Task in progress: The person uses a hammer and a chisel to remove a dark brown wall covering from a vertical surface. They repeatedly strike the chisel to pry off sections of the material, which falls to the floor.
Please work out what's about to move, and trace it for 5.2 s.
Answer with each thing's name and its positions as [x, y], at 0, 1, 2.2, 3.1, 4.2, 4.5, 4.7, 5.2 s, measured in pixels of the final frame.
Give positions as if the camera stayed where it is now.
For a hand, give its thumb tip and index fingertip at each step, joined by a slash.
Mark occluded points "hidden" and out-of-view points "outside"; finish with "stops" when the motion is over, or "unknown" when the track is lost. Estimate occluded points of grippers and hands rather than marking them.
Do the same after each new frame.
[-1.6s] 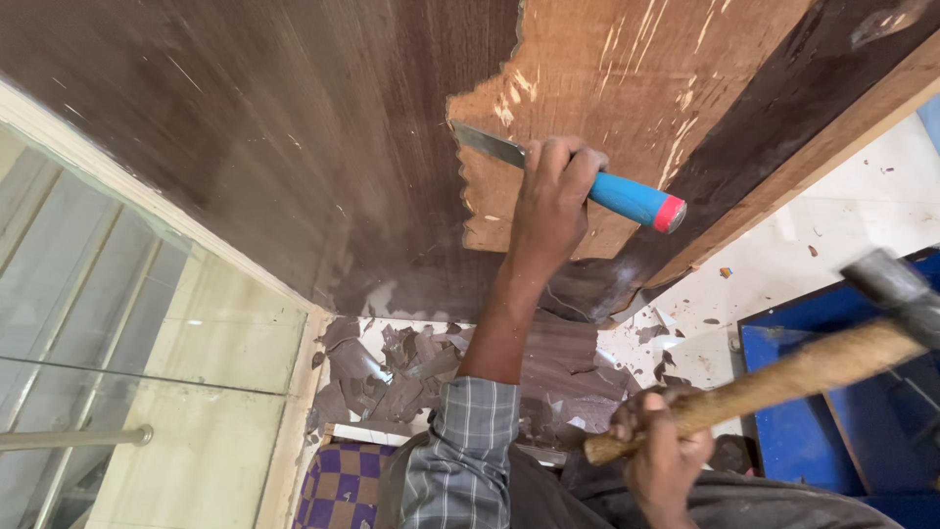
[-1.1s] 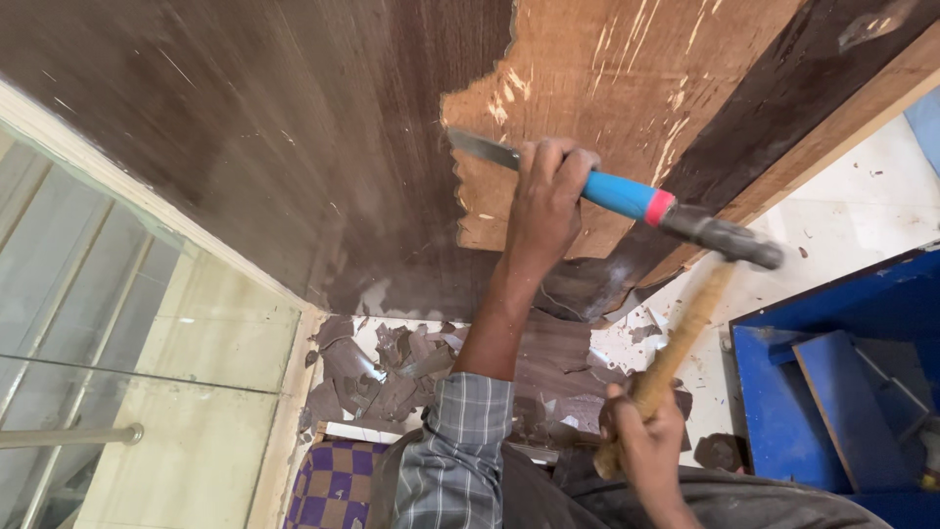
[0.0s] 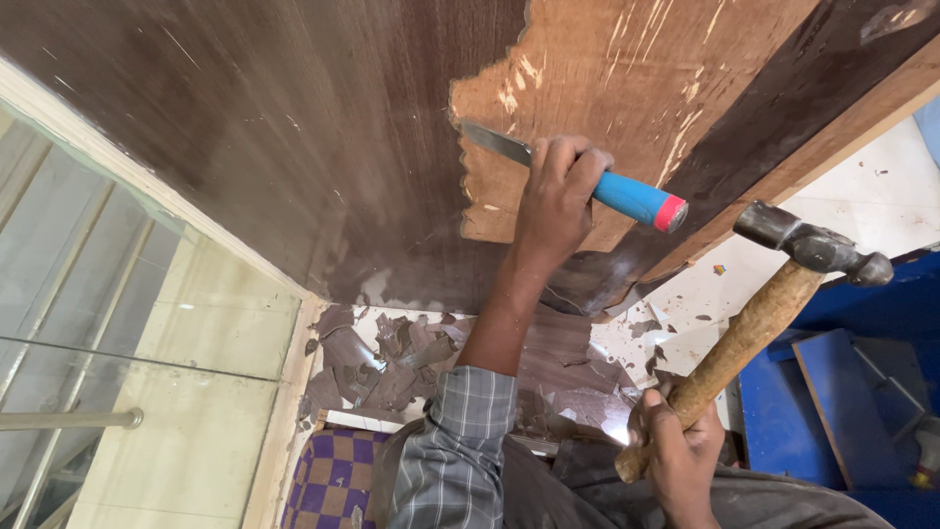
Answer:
wooden-handled ball-peen hammer: [758, 328] [818, 394] [725, 365] [690, 326] [789, 366] [732, 331] [679, 320] [689, 313]
chisel with blue and red handle: [596, 185] [584, 190] [584, 193] [585, 189] [581, 184] [579, 181] [576, 184] [571, 187]
left hand: [590, 175]/[608, 160] [578, 182]/[595, 166] [585, 182]/[594, 173] [584, 179]/[598, 170] [576, 178]/[590, 166] stops
right hand: [652, 395]/[657, 397] [670, 406]/[680, 407] [623, 399]/[630, 400] [626, 397]/[636, 398] [643, 396]/[647, 402] [634, 393]/[644, 400] [621, 393]/[632, 395] [632, 396]/[642, 397]

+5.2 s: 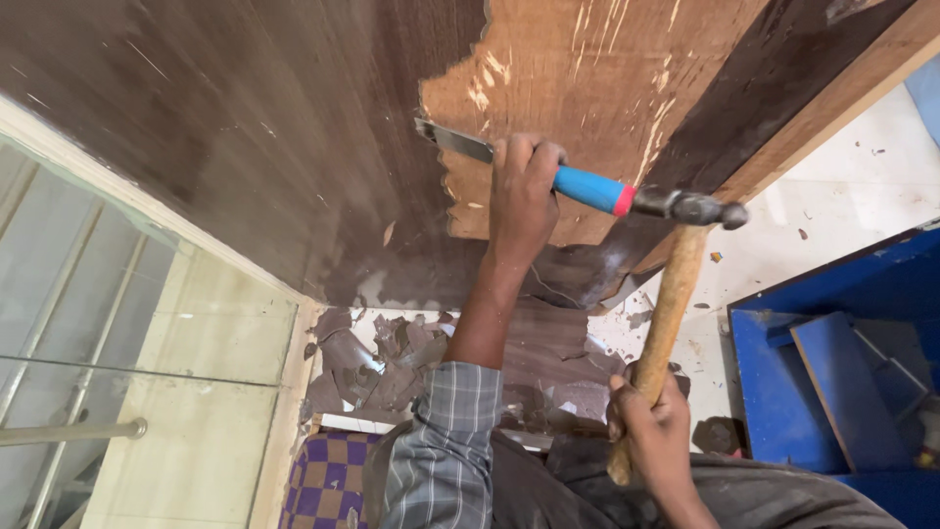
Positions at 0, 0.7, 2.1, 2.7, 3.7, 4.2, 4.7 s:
wooden-handled ball-peen hammer: [673, 298] [658, 312] [678, 305] [802, 351] [805, 342] [661, 306] [650, 302]
right hand: [619, 383]/[629, 383] [614, 390]/[624, 391] [618, 383]/[629, 381] [662, 400]/[669, 406] [667, 386]/[672, 394] [611, 385]/[623, 387] [605, 382]/[621, 367]

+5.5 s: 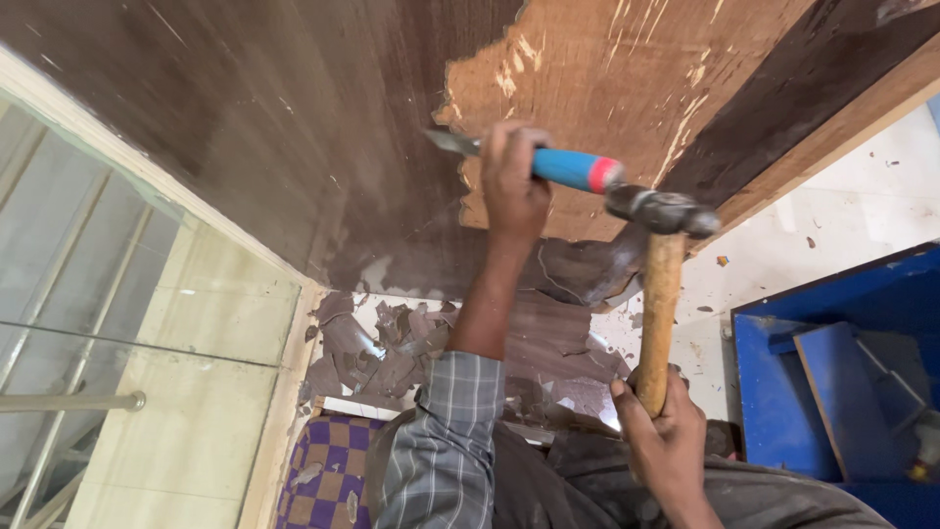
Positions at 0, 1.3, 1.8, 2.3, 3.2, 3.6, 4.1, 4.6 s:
wooden-handled ball-peen hammer: [661, 294] [810, 373] [829, 406] [785, 363] [795, 329] [789, 321] [720, 303] [678, 279]
chisel with blue and red handle: [535, 160] [556, 168] [558, 167] [560, 161] [565, 155] [561, 155] [556, 153] [543, 157]
left hand: [541, 150]/[544, 142] [573, 155]/[568, 149] [572, 154]/[570, 146] [561, 160]/[570, 142] [566, 152]/[574, 137] [559, 154]/[569, 137] [557, 154]/[566, 135] [547, 157]/[556, 138]
right hand: [622, 391]/[634, 394] [663, 403]/[665, 411] [654, 395]/[657, 406] [646, 378]/[651, 384] [659, 377]/[666, 393] [656, 378]/[666, 384] [633, 367]/[643, 375] [621, 362]/[633, 363]

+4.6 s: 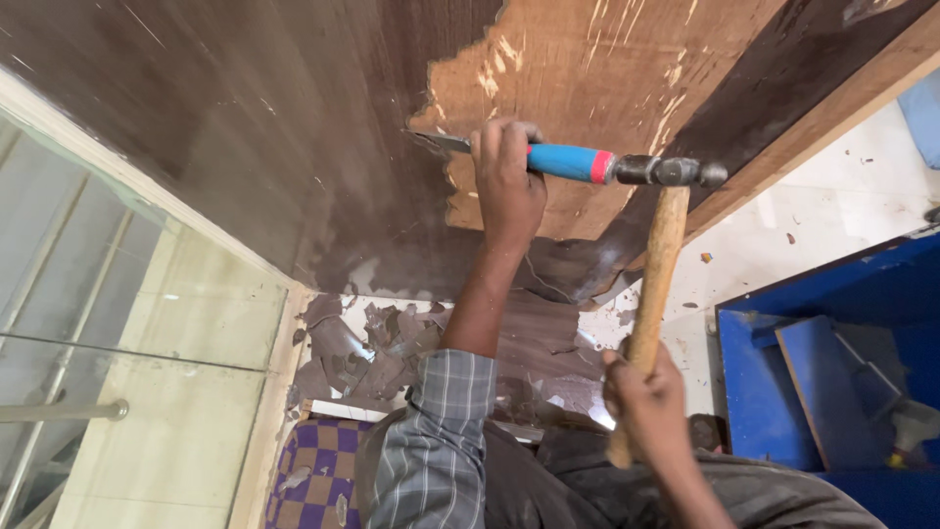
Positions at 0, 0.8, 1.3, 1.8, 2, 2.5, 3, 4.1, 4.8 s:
wooden-handled ball-peen hammer: [658, 272] [667, 282] [636, 348] [634, 390] [618, 397] [607, 409] [502, 464] outside outside
chisel with blue and red handle: [526, 156] [494, 159] [537, 250] [576, 371] [588, 396] [575, 410] [473, 498] outside outside
left hand: [529, 156]/[537, 136] [509, 155]/[504, 146] [548, 261]/[541, 229] [594, 380]/[599, 364] [605, 411]/[612, 396] [538, 450]/[534, 423] outside/[381, 526] outside outside
right hand: [607, 355]/[618, 355] [622, 370]/[633, 369] [608, 415]/[617, 420] [678, 402]/[623, 418] [661, 407]/[609, 425] [612, 444]/[600, 433] outside/[514, 520] outside outside

